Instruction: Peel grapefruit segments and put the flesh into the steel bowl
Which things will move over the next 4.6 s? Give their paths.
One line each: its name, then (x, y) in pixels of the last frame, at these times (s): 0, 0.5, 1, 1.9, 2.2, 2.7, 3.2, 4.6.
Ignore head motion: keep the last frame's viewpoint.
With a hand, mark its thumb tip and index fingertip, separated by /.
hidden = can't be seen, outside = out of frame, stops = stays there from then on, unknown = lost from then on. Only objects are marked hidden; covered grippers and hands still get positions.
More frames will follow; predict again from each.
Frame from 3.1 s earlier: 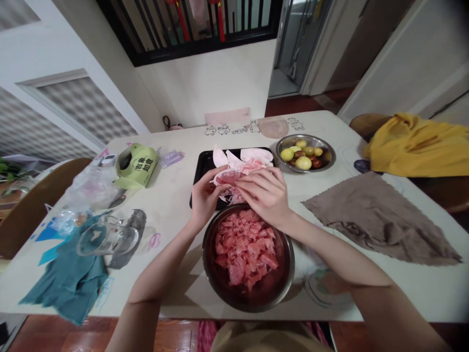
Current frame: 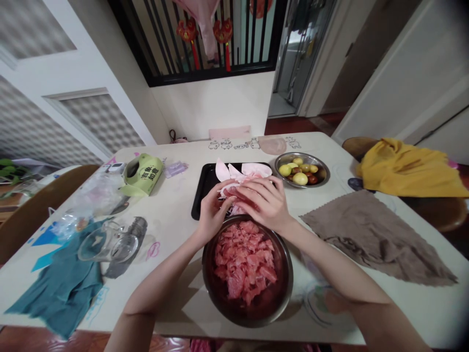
pink grapefruit segment: (233, 193) (234, 197) (235, 197) (241, 208) (241, 206) (239, 205) (231, 206) (235, 210)
left hand: (235, 198)/(235, 183) (240, 202)/(239, 186) (237, 202)/(235, 182) (241, 209)/(243, 195) (239, 207)/(244, 194) (245, 208)/(241, 190) (236, 206)/(241, 192) (232, 208)/(233, 205)
right hand: (241, 199)/(238, 190) (246, 197)/(240, 192) (242, 195)/(236, 187) (252, 197)/(241, 201) (249, 192)/(242, 198) (246, 194)/(237, 195) (238, 205)/(227, 201) (245, 201)/(234, 204)

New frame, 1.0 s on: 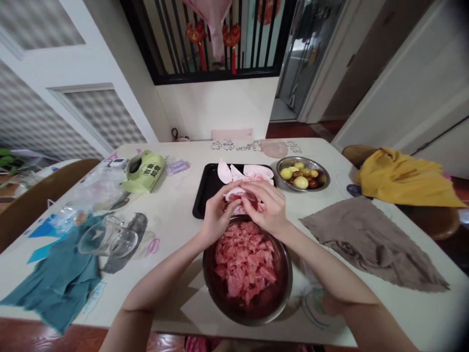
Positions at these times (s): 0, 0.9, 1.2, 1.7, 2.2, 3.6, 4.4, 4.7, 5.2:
pink grapefruit segment: (240, 197) (245, 207) (245, 205) (242, 204) (235, 205) (239, 209) (236, 208) (237, 210) (235, 206)
left hand: (241, 201)/(240, 182) (244, 208)/(248, 194) (243, 206)/(248, 193) (249, 208)/(245, 190) (239, 206)/(245, 192) (235, 207)/(237, 204) (244, 209)/(237, 203) (240, 209)/(240, 203) (234, 206)/(229, 201)
right hand: (246, 195)/(241, 186) (256, 196)/(246, 200) (254, 192)/(246, 197) (250, 194)/(242, 194) (242, 204)/(232, 199) (250, 200)/(239, 202) (249, 199)/(238, 202) (249, 197)/(239, 203) (246, 202)/(241, 196)

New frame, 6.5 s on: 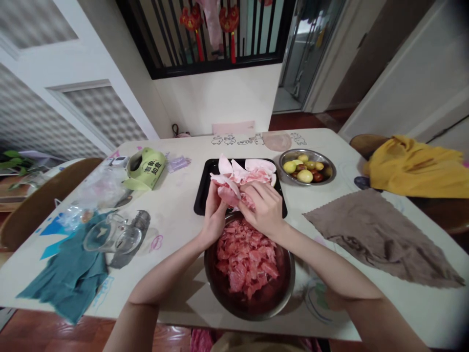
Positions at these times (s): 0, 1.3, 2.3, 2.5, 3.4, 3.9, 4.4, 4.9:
pink grapefruit segment: (227, 191) (229, 210) (229, 216) (230, 216) (235, 189) (238, 200) (242, 196) (230, 192)
left hand: (229, 192)/(229, 177) (221, 206)/(231, 206) unknown
right hand: (238, 197)/(238, 193) (234, 220)/(234, 220) (237, 227)/(230, 213) (242, 228)/(232, 213) (247, 200)/(236, 191) (245, 205)/(237, 191) (251, 190)/(246, 185) (252, 196)/(239, 185)

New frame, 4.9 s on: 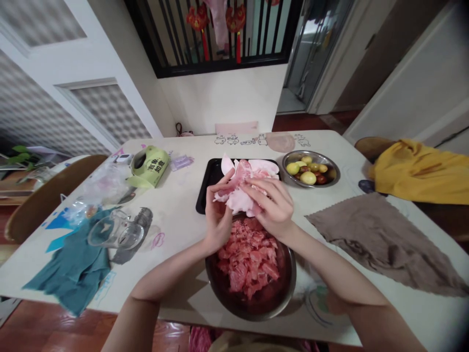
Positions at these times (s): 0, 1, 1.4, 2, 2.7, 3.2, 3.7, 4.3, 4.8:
pink grapefruit segment: (233, 192) (229, 185) (228, 188) (227, 190) (232, 198) (232, 199) (225, 185) (220, 187) (230, 184)
pale grapefruit membrane piece: (240, 201) (245, 204) (250, 195) (248, 207) (251, 210) (264, 199) (257, 184) hidden hidden
left hand: (238, 200)/(232, 191) (232, 188)/(235, 182) (232, 191)/(236, 173) unknown
right hand: (255, 196)/(242, 185) (253, 199)/(239, 193) (257, 195)/(244, 188) (253, 202)/(239, 189) (251, 201)/(240, 194) (273, 191)/(260, 178) (263, 180)/(251, 173) (232, 213)/(224, 207) (244, 197)/(236, 188)

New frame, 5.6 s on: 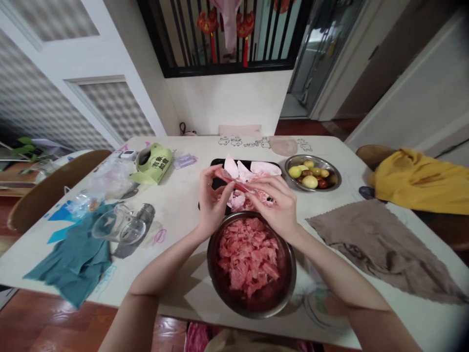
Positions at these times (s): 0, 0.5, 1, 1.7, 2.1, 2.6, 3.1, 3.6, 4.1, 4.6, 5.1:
pink grapefruit segment: (233, 182) (236, 192) (233, 188) (242, 193) (243, 198) (246, 201) (246, 201) (247, 202) stops
left hand: (234, 184)/(223, 168) (242, 195)/(233, 184) (235, 187)/(230, 181) (246, 197)/(252, 188) (243, 199)/(250, 189) (246, 203)/(254, 194) (243, 209)/(251, 197) (244, 201)/(248, 200) (243, 200)/(248, 198) (248, 201)/(252, 199) (249, 202)/(247, 206)
right hand: (250, 192)/(245, 186) (253, 193)/(248, 193) (253, 191)/(254, 183) (254, 189)/(253, 183) (251, 195)/(251, 188) (254, 196)/(253, 190) (255, 206)/(249, 194) (254, 204)/(249, 195) (257, 205)/(248, 194) (259, 199)/(249, 193) (253, 201)/(248, 203)

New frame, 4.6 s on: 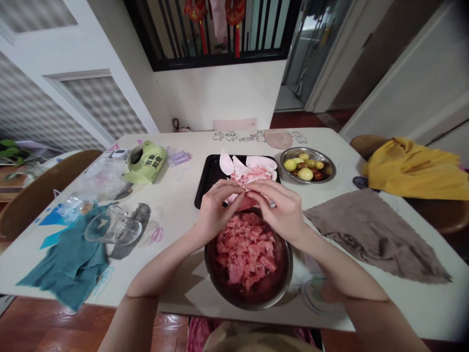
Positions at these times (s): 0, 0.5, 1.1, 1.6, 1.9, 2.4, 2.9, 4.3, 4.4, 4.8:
left hand: (243, 197)/(247, 194) (244, 198)/(243, 201) (239, 196)/(242, 198) (240, 198)/(241, 200) (242, 197)/(244, 196) (242, 199)/(246, 193) (249, 203)/(250, 190) (241, 212)/(247, 214) (241, 215)/(247, 217) (241, 208)/(243, 205)
right hand: (254, 194)/(244, 189) (248, 196)/(243, 198) (250, 195)/(242, 192) (247, 198)/(243, 192) (251, 191)/(247, 193) (255, 185)/(255, 188) (254, 190)/(253, 193) (254, 211)/(248, 210) (255, 209)/(250, 211) (252, 202)/(250, 203)

